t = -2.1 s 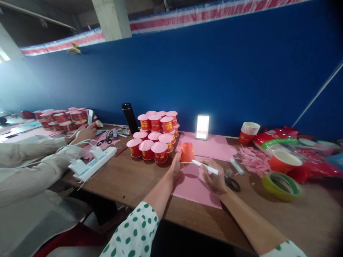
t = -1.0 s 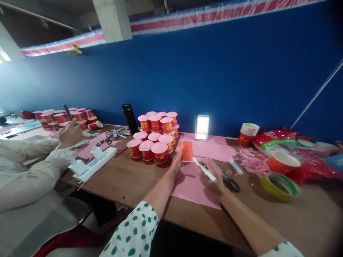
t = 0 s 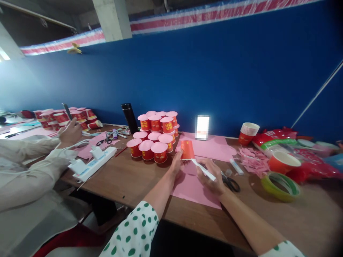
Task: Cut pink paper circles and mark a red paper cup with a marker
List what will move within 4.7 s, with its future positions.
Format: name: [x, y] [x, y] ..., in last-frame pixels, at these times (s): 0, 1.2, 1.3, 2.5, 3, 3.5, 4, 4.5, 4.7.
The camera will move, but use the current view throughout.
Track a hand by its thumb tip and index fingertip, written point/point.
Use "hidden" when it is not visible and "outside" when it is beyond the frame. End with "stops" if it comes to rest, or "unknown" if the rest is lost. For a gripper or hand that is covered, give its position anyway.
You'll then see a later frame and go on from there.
white marker: [204, 170] [208, 166] stops
right hand: [199, 167]/[197, 163] [202, 162]/[201, 163] [202, 162]/[202, 164] [201, 160]/[201, 166] [200, 161]/[201, 166] [201, 160]/[202, 166] stops

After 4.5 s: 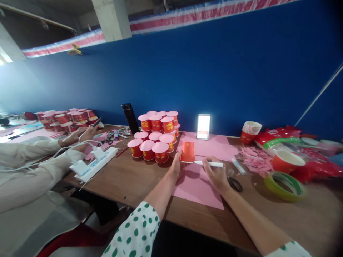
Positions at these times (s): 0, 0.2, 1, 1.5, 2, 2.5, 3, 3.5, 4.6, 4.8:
right hand: [204, 159]/[204, 165] [204, 159]/[204, 165] [203, 160]/[204, 165] [205, 161]/[205, 159] [202, 163]/[199, 159] [202, 163]/[200, 155] stops

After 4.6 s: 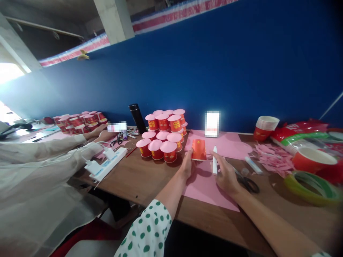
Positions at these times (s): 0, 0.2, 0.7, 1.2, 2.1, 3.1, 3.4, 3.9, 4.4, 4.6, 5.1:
white marker: [215, 161] [215, 162] [215, 161] [215, 162] [216, 163] [216, 166] [218, 165] [219, 166] [218, 167] stops
right hand: [214, 166]/[209, 153] [214, 166]/[209, 153] [214, 166]/[210, 153] [214, 166]/[209, 153] [213, 163]/[210, 153] [211, 166]/[208, 159] [214, 164]/[210, 157] [216, 167]/[211, 158] [214, 169]/[210, 161] stops

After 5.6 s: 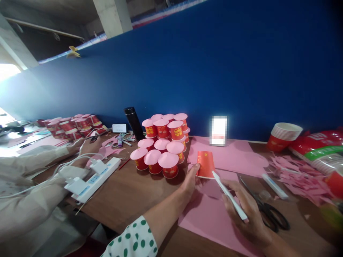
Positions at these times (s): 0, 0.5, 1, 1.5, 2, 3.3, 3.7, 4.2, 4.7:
white marker: [229, 196] [229, 196] [229, 197] [230, 201] [233, 202] stops
right hand: [226, 195]/[221, 183] [225, 195]/[219, 184] [225, 196]/[219, 186] [226, 200]/[219, 189] [229, 202]/[222, 191] [227, 201]/[220, 192] stops

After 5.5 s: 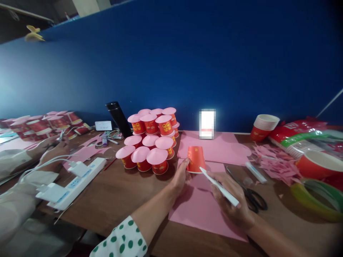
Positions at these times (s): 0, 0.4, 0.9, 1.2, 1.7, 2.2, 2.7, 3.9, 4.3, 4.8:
white marker: [219, 186] [220, 185] [219, 185] [221, 188] [221, 184] [221, 187] [221, 187] [227, 181] [223, 181] [223, 181]
right hand: [214, 186]/[208, 176] [215, 184]/[209, 175] [214, 185]/[208, 175] [215, 185]/[209, 177] [216, 183]/[210, 176] [216, 184]/[209, 178] [216, 184]/[209, 178] [221, 177]/[216, 173] [218, 179]/[212, 174] [218, 179]/[211, 173]

